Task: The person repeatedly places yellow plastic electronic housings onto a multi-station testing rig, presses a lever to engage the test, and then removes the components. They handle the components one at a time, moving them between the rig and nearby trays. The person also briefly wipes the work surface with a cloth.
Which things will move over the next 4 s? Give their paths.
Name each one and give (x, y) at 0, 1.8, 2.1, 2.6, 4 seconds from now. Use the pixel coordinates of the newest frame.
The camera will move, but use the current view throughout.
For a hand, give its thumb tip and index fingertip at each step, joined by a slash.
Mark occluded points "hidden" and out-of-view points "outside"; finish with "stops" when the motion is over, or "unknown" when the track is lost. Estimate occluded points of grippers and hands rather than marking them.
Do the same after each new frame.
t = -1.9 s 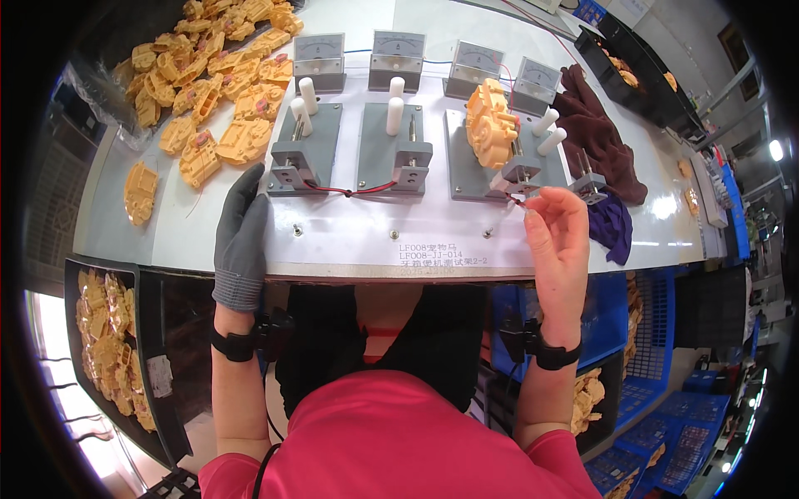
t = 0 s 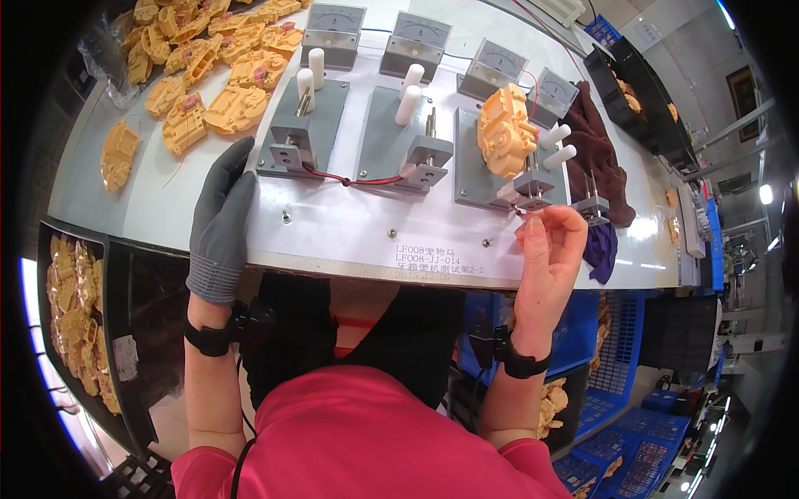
right hand: (525, 225)/(546, 208) (499, 244)/(500, 237) (495, 244)/(498, 237) (491, 247)/(496, 240) unknown

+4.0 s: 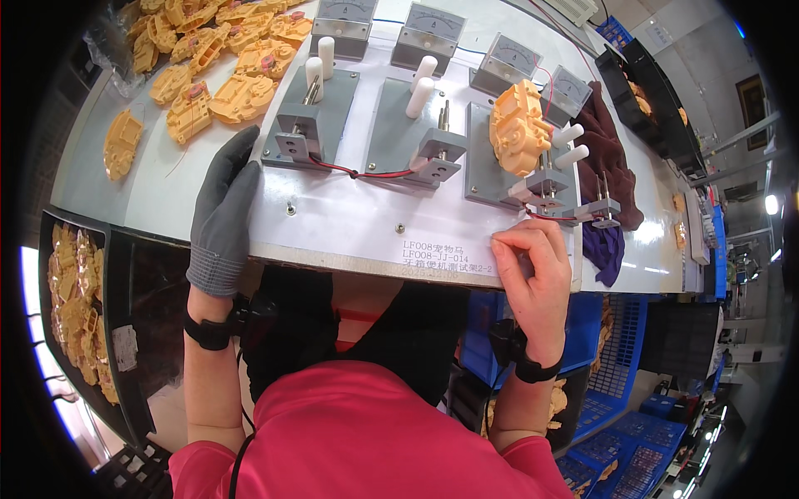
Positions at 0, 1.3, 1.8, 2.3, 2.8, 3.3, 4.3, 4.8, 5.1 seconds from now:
yellow plastic gearbox housing: (519, 127) (519, 127) (519, 127) (512, 133) (81, 146) hidden hidden hidden hidden
yellow plastic gearbox housing: (188, 114) (188, 114) (188, 114) (188, 114) (188, 114) (188, 114) (159, 135) (202, 173) (191, 239)
left hand: (251, 164)/(253, 134) (242, 166)/(245, 134) (495, 148)/(556, 96) (495, 137)/(519, 133) (89, 170)/(83, 131) (165, 124)/(153, 100) (114, 122)/(172, 106) (169, 195)/(194, 103) (131, 201)/(201, 141)

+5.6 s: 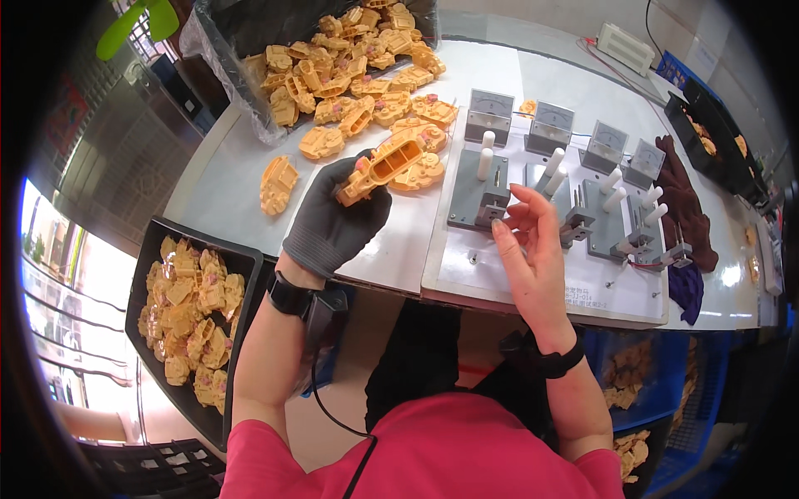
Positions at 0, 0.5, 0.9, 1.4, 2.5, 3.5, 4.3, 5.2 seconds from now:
yellow plastic gearbox housing: (380, 168) (404, 150) (452, 125) (492, 155) (483, 159) stops
yellow plastic gearbox housing: (421, 173) (421, 173) (421, 173) hidden (373, 159) (525, 158) (527, 109) (575, 168)
left hand: (344, 162)/(370, 160) (371, 139)/(389, 144) (444, 120)/(436, 107) (491, 154)/(495, 131) (372, 169)/(375, 151) (507, 134)/(517, 114) (526, 81)/(509, 92) (560, 182)/(583, 149)
right hand: (497, 231)/(509, 196) (482, 254)/(489, 224) (473, 261)/(484, 225) (474, 263)/(488, 226) (473, 265)/(480, 252) (573, 244)/(583, 218) (560, 261)/(567, 239) (559, 262)/(571, 239)

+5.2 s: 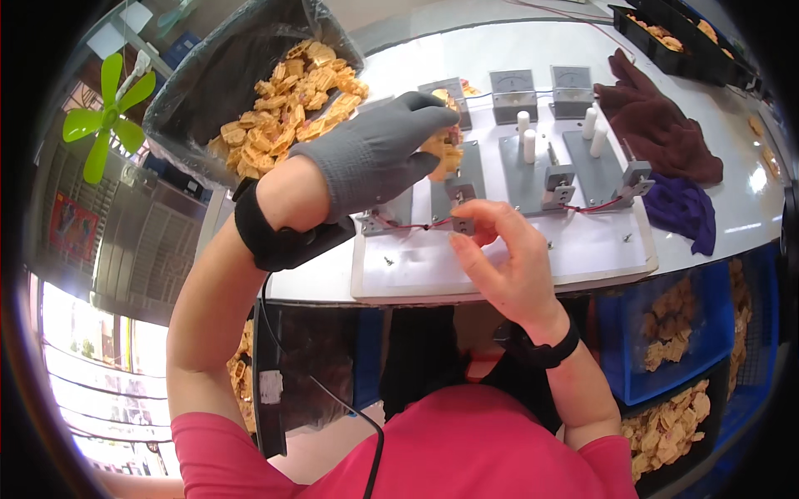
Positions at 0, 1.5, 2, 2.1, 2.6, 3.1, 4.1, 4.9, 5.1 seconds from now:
left hand: (433, 160)/(454, 114) (220, 240)/(219, 231) (219, 241)/(215, 227) (218, 232)/(213, 220) (218, 216)/(214, 208) (222, 210)/(216, 204) (397, 306)/(394, 217) (317, 241)/(301, 205) (267, 244)/(252, 238)
right hand: (456, 242)/(464, 213) (245, 338)/(136, 450) (202, 428)/(192, 440) (267, 373)/(262, 361) (281, 361)/(276, 348) (271, 354)/(274, 358) (318, 42)/(309, 34) (566, 104)/(529, 91) (629, 178)/(609, 180)

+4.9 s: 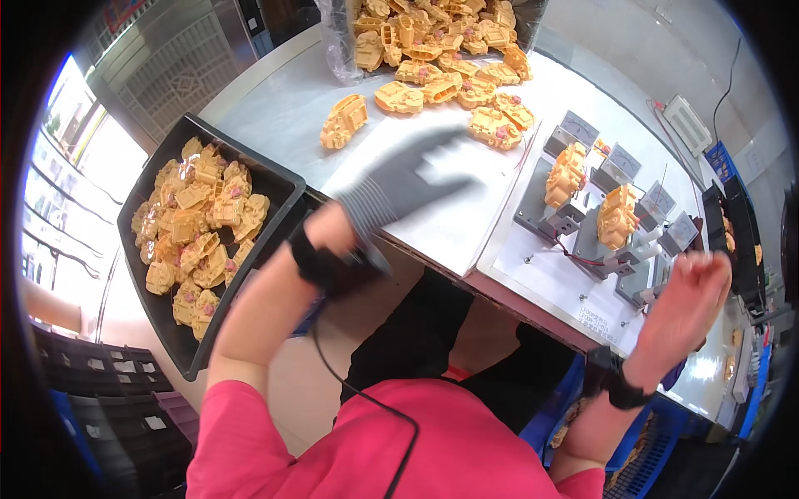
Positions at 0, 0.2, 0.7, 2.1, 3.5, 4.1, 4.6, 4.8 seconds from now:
yellow plastic gearbox housing: (343, 121) (338, 118) (417, 127) (662, 190) (657, 218) (655, 248) stops
left hand: (464, 184)/(454, 132) (339, 128)/(320, 109) (393, 122)/(424, 125) (653, 204)/(651, 156) (630, 262)/(664, 245) (471, 169)/(466, 138) (481, 233)/(491, 205) (487, 243)/(499, 216)
right hand: (723, 277)/(714, 252) (695, 318)/(686, 311) (665, 324)/(661, 315) (639, 304)/(648, 287) (657, 296)/(656, 285) (626, 328)/(629, 321) stops

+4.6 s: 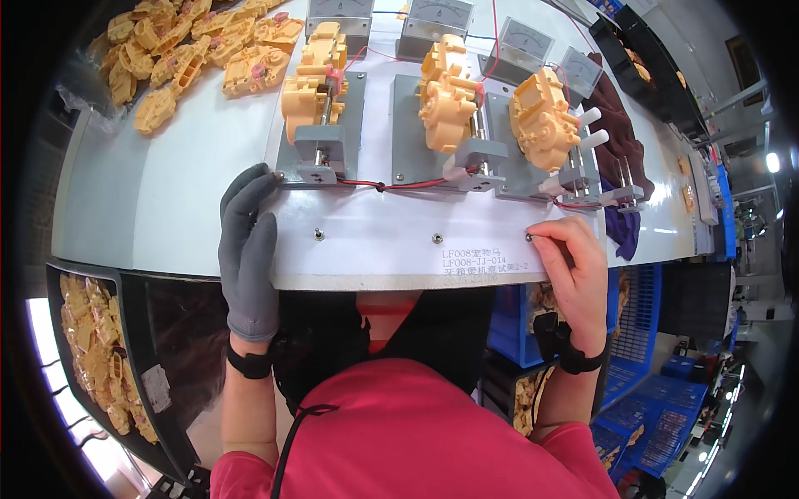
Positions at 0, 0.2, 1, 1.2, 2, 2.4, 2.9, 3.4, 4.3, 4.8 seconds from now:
left hand: (266, 223)/(266, 177) (279, 231)/(282, 184) (292, 226)/(289, 186) (294, 226)/(290, 185) (302, 230)/(294, 186) (278, 230)/(279, 188) (239, 209)/(249, 173) (246, 198)/(254, 161) (250, 211)/(248, 166) (248, 202)/(245, 162)
right hand: (540, 240)/(538, 232) (540, 238)/(539, 232) (541, 232)/(539, 225) (543, 232)/(541, 224) (456, 249)/(454, 231) (440, 242)/(443, 235) (421, 236)/(436, 236) (420, 231)/(431, 232) (418, 231)/(419, 226) (429, 235)/(426, 222)

